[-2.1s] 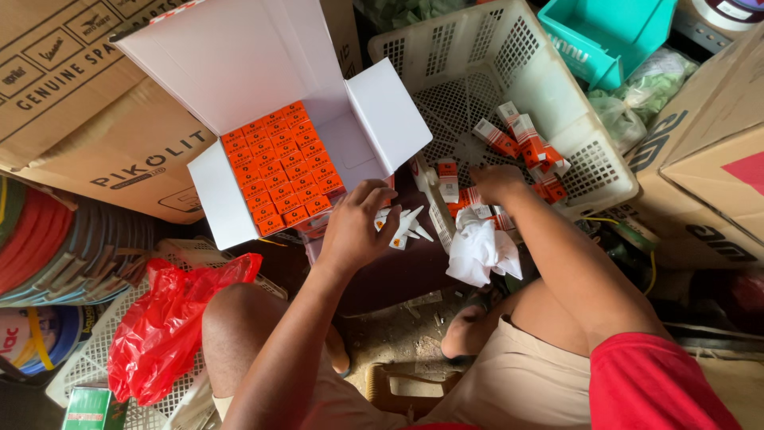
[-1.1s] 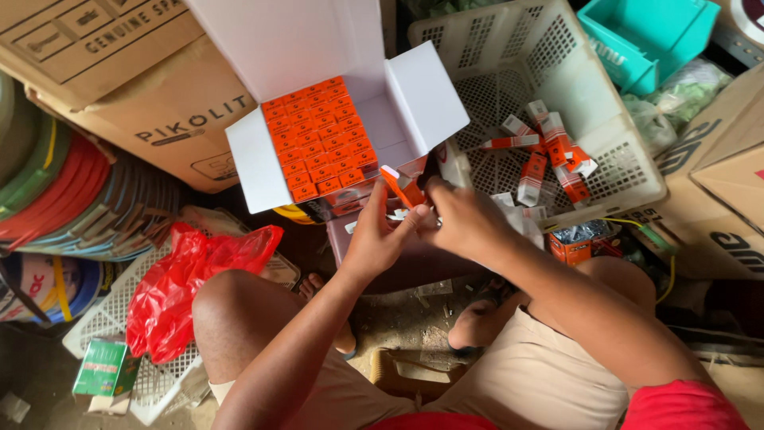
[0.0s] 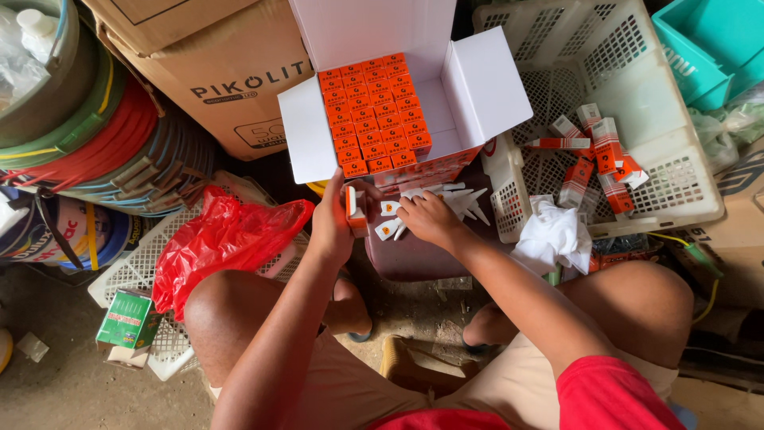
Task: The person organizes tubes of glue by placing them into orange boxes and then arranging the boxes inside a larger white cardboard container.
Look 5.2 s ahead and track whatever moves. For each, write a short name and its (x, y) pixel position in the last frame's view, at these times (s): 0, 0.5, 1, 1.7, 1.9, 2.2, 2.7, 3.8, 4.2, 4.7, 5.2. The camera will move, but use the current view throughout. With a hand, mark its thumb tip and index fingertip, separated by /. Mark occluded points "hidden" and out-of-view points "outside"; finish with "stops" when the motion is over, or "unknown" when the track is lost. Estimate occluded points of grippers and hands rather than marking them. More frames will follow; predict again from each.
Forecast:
small orange glue box: (356, 210) (376, 263) (402, 265) (440, 279) (432, 267) (443, 279) (440, 273) (430, 279) (417, 274) (432, 285) (428, 262)
white glue tube: (390, 227) (400, 211) (433, 194) (456, 200) (450, 184) (459, 183) (450, 183) (447, 184) (449, 194) (478, 212) (455, 190)
white wiping cloth: (553, 240) (553, 240) (552, 241) (473, 191) (501, 253) (474, 196) (481, 203) (478, 197) (480, 197) (505, 232) (506, 201)
left hand: (339, 172)/(380, 193) (395, 236)/(387, 204) (438, 213)/(442, 226) (461, 220)/(464, 194) (449, 211)/(467, 191) (462, 218)/(470, 204) (450, 208)/(462, 199) (453, 220)/(469, 191) (445, 224)/(461, 192) (473, 224)/(493, 221) (447, 196)/(468, 197)
right hand: (406, 212)/(410, 216) (422, 211)/(422, 201) (533, 238)/(551, 188) (477, 209)/(466, 191) (509, 242)/(486, 223) (478, 209)/(470, 193) (488, 217)/(472, 205) (485, 206)/(464, 195) (486, 211)/(468, 199) (486, 194)/(477, 208) (538, 161)/(513, 159)

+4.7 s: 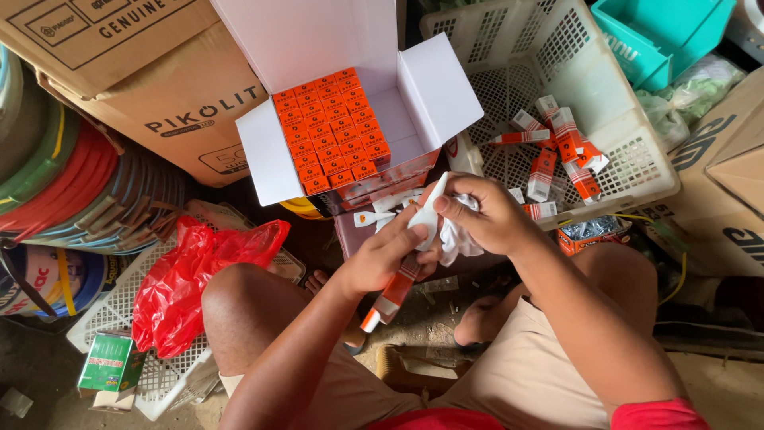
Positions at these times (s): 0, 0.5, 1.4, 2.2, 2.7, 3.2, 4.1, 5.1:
small orange glue box: (393, 293) (392, 269) (391, 260) (391, 256) (403, 265) (390, 262) (398, 269) (392, 274)
white glue tube: (429, 215) (409, 195) (397, 179) (383, 182) (398, 186) (397, 198) (409, 209) (407, 214)
white wiping cloth: (458, 232) (460, 201) (428, 191) (429, 180) (433, 212) (457, 202) (455, 188) (450, 191)
left hand: (424, 228)/(444, 222) (402, 203)/(423, 200) (394, 183)/(437, 209) (370, 185)/(385, 168) (388, 195)/(407, 192) (394, 193)/(416, 202) (403, 198)/(432, 205) (399, 192)/(414, 196)
right hand: (433, 197)/(428, 211) (482, 159)/(460, 159) (418, 229)/(430, 213) (438, 212)/(434, 204) (425, 217)/(426, 201) (474, 189)/(469, 176) (470, 178)/(456, 154) (455, 214)/(447, 207)

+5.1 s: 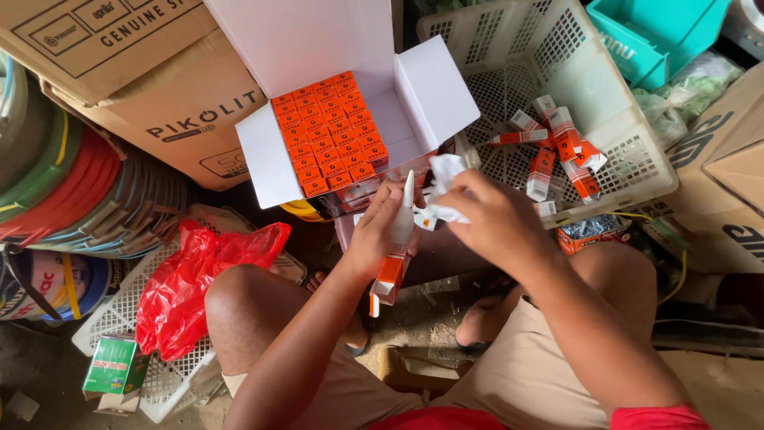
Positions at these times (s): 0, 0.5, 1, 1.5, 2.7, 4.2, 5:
small orange glue box: (389, 275) (377, 280) (388, 292) (405, 298) (404, 279) (373, 272) (376, 262)
white glue tube: (403, 215) (395, 213) (408, 221) (418, 215) (416, 204) (384, 210) (378, 198)
white wiping cloth: (445, 191) (450, 181) (432, 209) (426, 219) (436, 207) (415, 192) (504, 234)
left hand: (395, 193)/(410, 197) (379, 191)/(409, 197) (395, 203)/(407, 198) (410, 237)/(400, 214) (418, 219)/(401, 192) (381, 189)/(402, 200) (382, 180)/(397, 191)
right hand: (451, 214)/(442, 207) (460, 197)/(449, 199) (451, 216)/(450, 204) (441, 224)/(436, 220) (452, 213)/(444, 204) (437, 222)/(419, 209) (496, 210)/(516, 186)

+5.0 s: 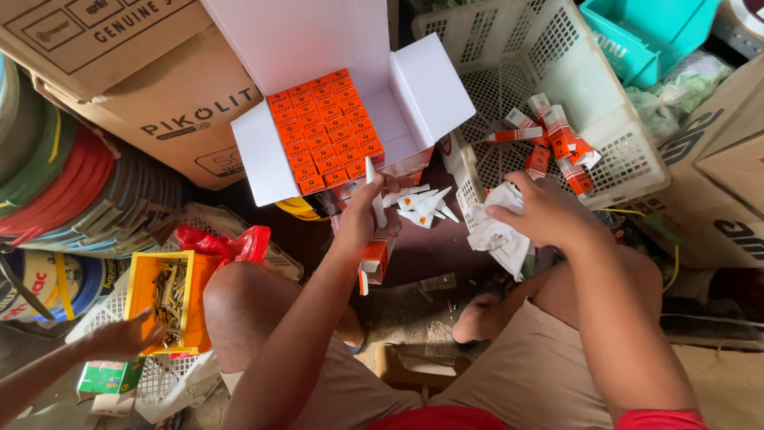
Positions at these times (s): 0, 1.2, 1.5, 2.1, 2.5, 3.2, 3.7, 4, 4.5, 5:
small orange glue box: (374, 259) (426, 229) (435, 223) (397, 265) (397, 254) (410, 198) (402, 205) (403, 207) (406, 207) (410, 202)
white glue tube: (375, 195) (380, 192) (378, 187) (432, 206) (426, 205) (438, 196) (431, 198) (431, 197) (441, 190) (447, 194)
white wiping cloth: (501, 227) (438, 292) stops
left hand: (379, 177)/(394, 188) (381, 178)/(400, 188) (391, 177)/(396, 187) (427, 209)/(435, 217) (418, 201)/(442, 224) (411, 206)/(421, 195) (405, 188)/(417, 194) (404, 184)/(420, 189) (397, 193)/(410, 187) (402, 183)/(403, 171)
right hand: (493, 206)/(512, 183) (459, 204)/(453, 183) (461, 179)/(449, 169) (432, 178)/(428, 184) (426, 208)/(420, 202) (407, 212)/(420, 191) (398, 213)/(416, 195) (401, 217)/(417, 197) (423, 194)/(421, 191) (426, 187)/(419, 180)

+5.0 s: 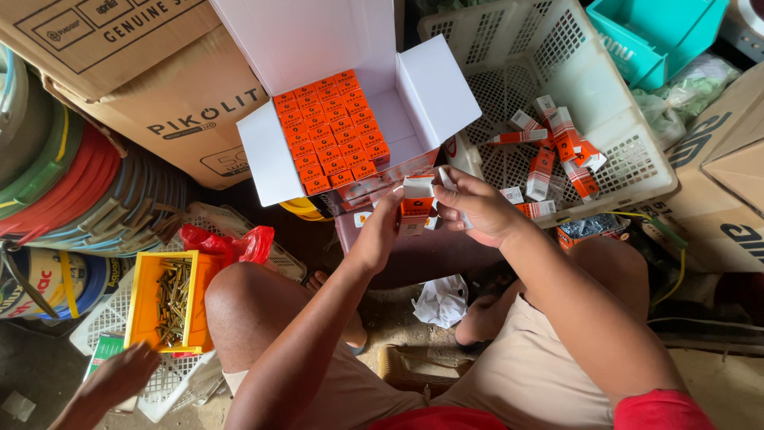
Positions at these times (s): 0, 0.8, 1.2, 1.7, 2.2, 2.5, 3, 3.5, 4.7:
small orange glue box: (417, 203) (415, 221) (422, 231) (421, 232) (422, 231) (420, 229) (416, 239) (415, 233) (409, 193)
white glue tube: (454, 195) (456, 192) (448, 185) (433, 197) (427, 204) hidden hidden hidden hidden
left hand: (408, 183)/(410, 172) (402, 184)/(436, 213) (416, 188)/(444, 232) (413, 185)/(443, 231) (414, 192)/(446, 227) (388, 191)/(443, 232) (415, 214)/(441, 234) (404, 192)/(441, 225) (388, 183)/(408, 173)
right hand: (433, 188)/(426, 181) (471, 173)/(448, 167) (460, 176)/(453, 164) (434, 197)/(431, 177) (434, 197)/(424, 186) (444, 194)/(431, 182) (433, 209)/(418, 200) (427, 203)/(411, 198) (423, 194)/(407, 171)

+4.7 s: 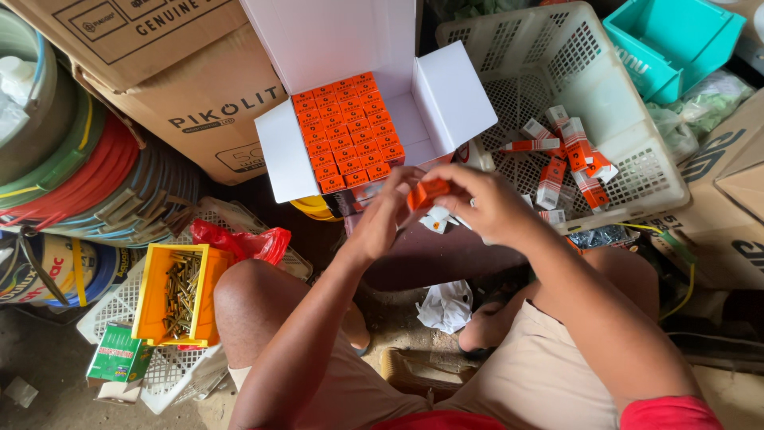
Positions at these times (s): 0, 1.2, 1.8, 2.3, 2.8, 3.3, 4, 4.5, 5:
small orange glue box: (426, 195) (405, 153) (394, 161) (402, 164) stops
white wiping cloth: (445, 307) (445, 307) (445, 307) (445, 307) (440, 314) (439, 303) (529, 224) (514, 240) (514, 240)
left hand: (405, 184)/(424, 175) (381, 204)/(384, 149) (383, 205)/(394, 151) (395, 210)/(398, 153) (401, 210)/(400, 157) (424, 218)/(429, 188) (416, 219)/(417, 196) (412, 225)/(412, 205) (459, 203)/(463, 180)
right hand: (439, 196)/(425, 173) (413, 162)/(405, 142) (411, 174)/(403, 163) (415, 222)/(415, 218) (452, 327)/(447, 319) (459, 332)/(465, 332) (568, 174)/(594, 195) (541, 167)/(541, 155) (548, 166)/(541, 170)

